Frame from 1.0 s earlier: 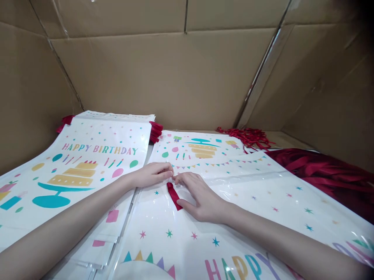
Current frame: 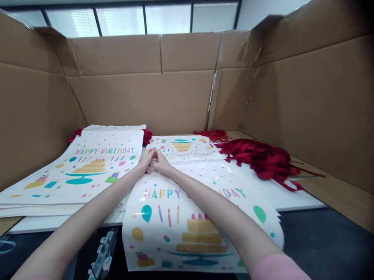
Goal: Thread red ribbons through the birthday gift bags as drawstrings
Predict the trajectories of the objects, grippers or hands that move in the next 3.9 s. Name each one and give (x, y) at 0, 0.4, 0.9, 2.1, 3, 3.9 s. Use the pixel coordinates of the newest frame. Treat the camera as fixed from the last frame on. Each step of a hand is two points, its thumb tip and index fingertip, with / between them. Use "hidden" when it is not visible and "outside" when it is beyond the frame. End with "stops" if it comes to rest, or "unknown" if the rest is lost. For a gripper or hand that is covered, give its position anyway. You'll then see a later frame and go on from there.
right hand: (149, 166)/(150, 155) (219, 151)/(217, 152) (227, 157)/(226, 160) (225, 158)/(225, 161) (229, 158)/(227, 156) (232, 152)/(233, 151)

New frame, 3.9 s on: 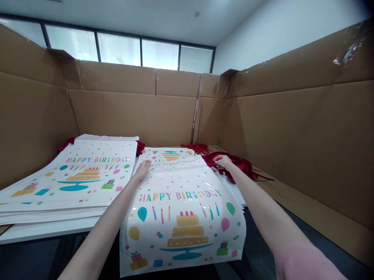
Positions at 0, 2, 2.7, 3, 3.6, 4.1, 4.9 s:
thin dark threading rod: (209, 162) hidden (176, 164) stops
left hand: (151, 161)/(152, 163) (150, 161)/(151, 162) (151, 161)/(151, 162) (151, 161)/(152, 163) (140, 155)/(148, 158) (137, 154)/(140, 152) (140, 172)/(138, 173)

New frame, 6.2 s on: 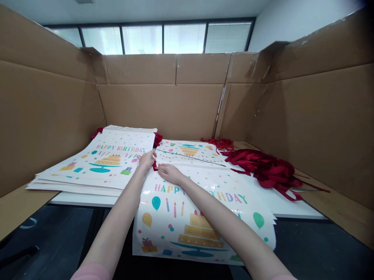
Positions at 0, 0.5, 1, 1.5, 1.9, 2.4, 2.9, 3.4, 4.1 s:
left hand: (152, 161)/(156, 158) (153, 159)/(155, 156) (154, 159)/(155, 156) (152, 160)/(155, 157) (156, 160)/(155, 157) (155, 161)/(155, 158) (156, 161)/(155, 158) (150, 163)/(153, 165) (149, 169)/(154, 172)

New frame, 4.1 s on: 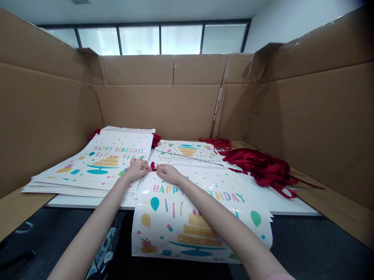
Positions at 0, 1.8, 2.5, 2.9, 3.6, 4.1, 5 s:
white Happy Birthday gift bag: (198, 207) (198, 207) (198, 207) (198, 205) (189, 204) (192, 202) (192, 202)
right hand: (157, 172)/(153, 169) (157, 172)/(153, 170) (158, 172)/(153, 170) (158, 172)/(153, 170) (161, 172)/(158, 170) (205, 174)/(203, 167) (234, 167)/(233, 169)

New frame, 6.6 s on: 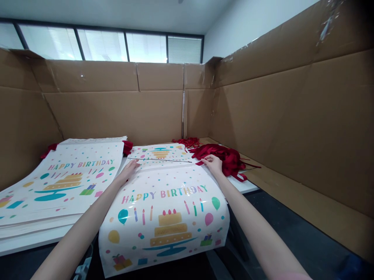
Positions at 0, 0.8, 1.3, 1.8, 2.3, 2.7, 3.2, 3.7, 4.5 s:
right hand: (201, 158)/(205, 160) (202, 158)/(205, 159) (203, 158)/(205, 160) (205, 159)/(207, 160) (210, 157)/(208, 159) (207, 159)/(208, 159) (211, 158)/(209, 158) (209, 159)/(209, 158) (205, 159)/(209, 159)

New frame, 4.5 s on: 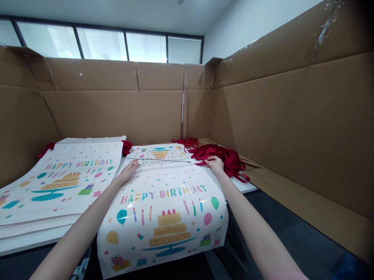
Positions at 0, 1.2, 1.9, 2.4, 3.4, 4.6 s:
right hand: (205, 160)/(208, 159) (204, 161)/(208, 160) (205, 160)/(209, 159) (205, 161)/(209, 159) (206, 161)/(209, 160) (197, 161)/(195, 164)

